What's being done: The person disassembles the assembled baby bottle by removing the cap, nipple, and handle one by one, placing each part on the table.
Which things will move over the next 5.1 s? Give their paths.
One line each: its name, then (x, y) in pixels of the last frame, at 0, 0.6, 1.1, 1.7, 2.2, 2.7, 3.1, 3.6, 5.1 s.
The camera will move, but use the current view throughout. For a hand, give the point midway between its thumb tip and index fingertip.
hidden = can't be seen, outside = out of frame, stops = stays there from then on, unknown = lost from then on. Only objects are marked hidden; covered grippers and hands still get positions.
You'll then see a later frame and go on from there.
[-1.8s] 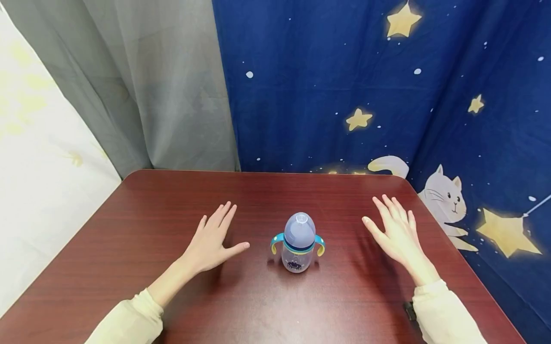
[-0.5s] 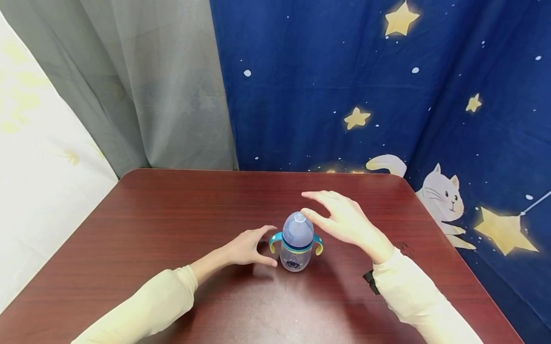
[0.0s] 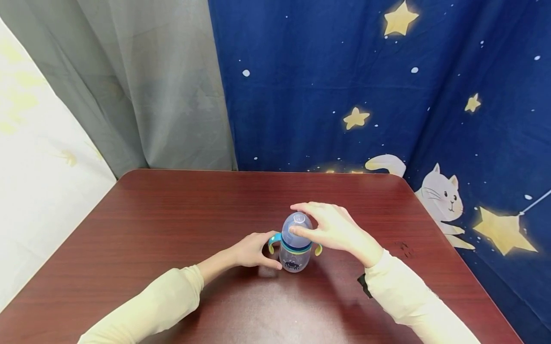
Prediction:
clear baby bottle with turquoise handles: (295, 257) (296, 257) (286, 249) (281, 249) (281, 251) (278, 255) (278, 255) (280, 258) (260, 269)
translucent dome cap: (297, 226) (298, 228) (303, 219) (310, 219) (311, 225) (313, 237) (313, 238) (319, 242) (350, 227)
blue collar with nipple and straw: (296, 242) (296, 243) (296, 233) (300, 231) (301, 234) (302, 241) (302, 241) (306, 247) (291, 262)
left hand: (278, 255) (279, 257) (277, 248) (280, 251) (279, 252) (276, 256) (277, 258) (279, 262) (259, 268)
right hand: (286, 220) (286, 228) (293, 218) (305, 217) (306, 224) (302, 240) (302, 240) (309, 246) (333, 235)

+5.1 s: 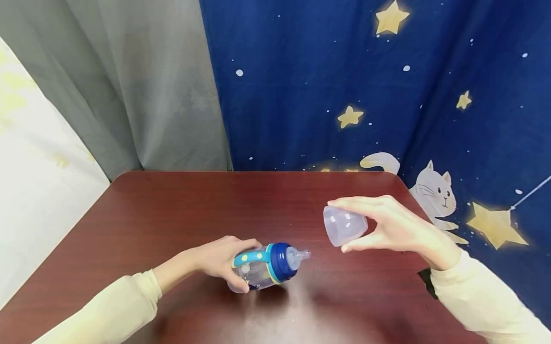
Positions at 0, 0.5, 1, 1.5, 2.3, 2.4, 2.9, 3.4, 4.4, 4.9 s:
clear baby bottle with turquoise handles: (256, 269) (255, 247) (252, 243) stops
translucent dome cap: (344, 225) (343, 217) (358, 204) (373, 195) (384, 196) (385, 196) (387, 197) (385, 201) (381, 216) (378, 223)
blue collar with nipple and straw: (287, 260) (285, 234) (281, 231) stops
left hand: (255, 267) (252, 251) (250, 248) stops
right hand: (327, 232) (331, 221) (346, 208) (362, 200) (374, 200) (374, 200) (376, 201) (375, 204) (372, 218) (369, 225)

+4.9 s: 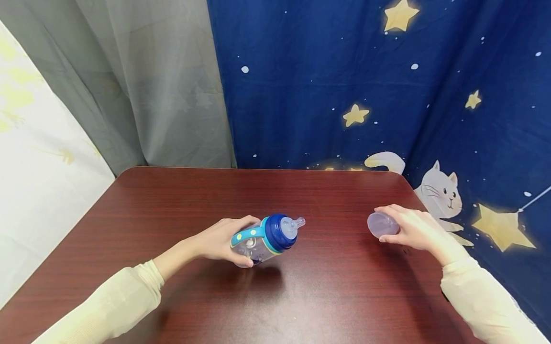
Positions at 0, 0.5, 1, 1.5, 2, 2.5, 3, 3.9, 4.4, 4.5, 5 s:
translucent dome cap: (383, 225) (381, 233) stops
right hand: (374, 226) (373, 235) (373, 240) (371, 243) (370, 244) (369, 242) (365, 220) (322, 203) (291, 225) (288, 227) (285, 237)

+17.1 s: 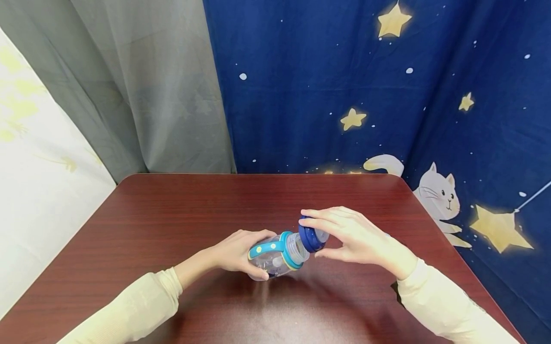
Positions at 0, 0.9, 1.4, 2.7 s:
blue collar with nipple and straw: (314, 235) (320, 217) (322, 206) (334, 176)
right hand: (304, 242) (310, 224) (311, 213) (324, 180)

